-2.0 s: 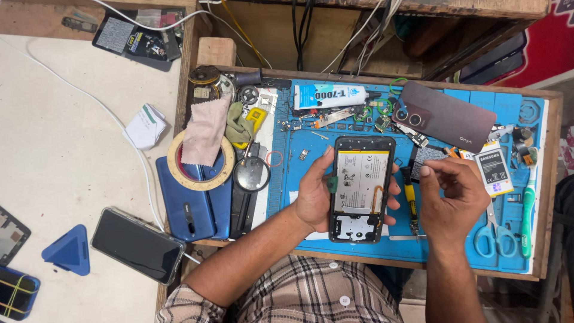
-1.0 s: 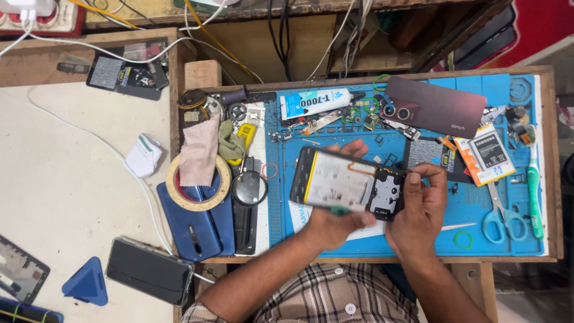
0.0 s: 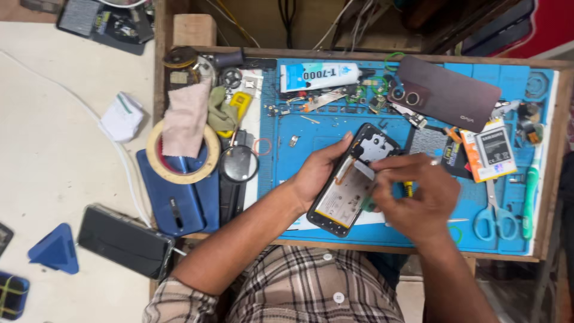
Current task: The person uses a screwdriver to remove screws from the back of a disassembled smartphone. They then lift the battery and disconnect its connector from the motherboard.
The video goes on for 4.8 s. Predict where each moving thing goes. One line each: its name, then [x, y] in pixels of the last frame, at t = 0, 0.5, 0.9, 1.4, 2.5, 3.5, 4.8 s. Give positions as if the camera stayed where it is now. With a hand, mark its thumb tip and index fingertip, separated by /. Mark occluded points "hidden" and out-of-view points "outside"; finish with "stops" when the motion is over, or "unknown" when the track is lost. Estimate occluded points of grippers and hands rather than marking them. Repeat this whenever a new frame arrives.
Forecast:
left hand: [349, 137]/[385, 160] [346, 141]/[381, 140] [353, 139]/[390, 146] [353, 140]/[386, 153] [349, 138]/[387, 146] [351, 142]/[382, 151] [346, 144]/[377, 146]
right hand: [379, 175]/[390, 175] [345, 180]/[352, 179] [344, 184]/[350, 179] [345, 176]/[355, 170] [346, 177]/[351, 172] [346, 174]/[357, 174] [368, 147]/[377, 143]

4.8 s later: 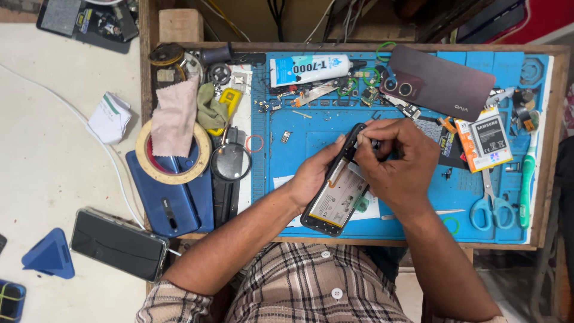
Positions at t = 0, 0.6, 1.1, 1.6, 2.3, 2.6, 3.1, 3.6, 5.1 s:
left hand: [339, 136]/[371, 137] [342, 138]/[376, 159] [339, 139]/[370, 152] [340, 139]/[373, 154] [339, 140]/[376, 160] [340, 140]/[377, 162] [342, 141]/[379, 162] [341, 136]/[380, 162] [331, 136]/[357, 152]
right hand: [361, 138]/[370, 135] [368, 137]/[382, 137] [366, 141]/[377, 141] [368, 136]/[381, 137] [368, 144]/[380, 145] [369, 139]/[382, 142] [371, 140]/[384, 145] [394, 128]/[410, 133] [339, 163]/[345, 159]

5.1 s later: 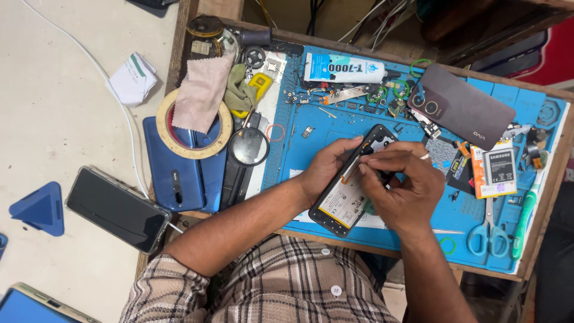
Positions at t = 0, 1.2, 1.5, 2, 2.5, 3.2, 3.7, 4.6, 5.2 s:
left hand: [353, 140]/[376, 159] [356, 142]/[383, 161] [361, 139]/[384, 163] [357, 138]/[371, 159] [360, 136]/[377, 152] [360, 140]/[380, 155] [361, 143]/[377, 161] [356, 127]/[394, 149] [356, 128]/[380, 157]
right hand: [363, 165]/[371, 162] [380, 147]/[392, 155] [374, 153]/[384, 159] [335, 188]/[342, 192] [338, 181]/[346, 190] [343, 174]/[355, 181] [343, 179]/[349, 186] [398, 184]/[411, 185] [358, 166]/[359, 157]

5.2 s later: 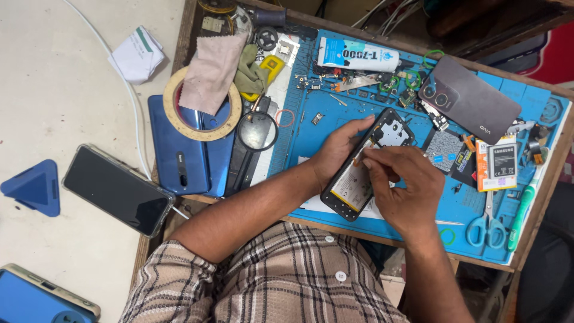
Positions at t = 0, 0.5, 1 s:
left hand: [367, 120]/[390, 151] [372, 122]/[395, 143] [372, 121]/[405, 143]
right hand: [370, 159]/[372, 150] [358, 171]/[363, 165] [349, 180]/[356, 178]

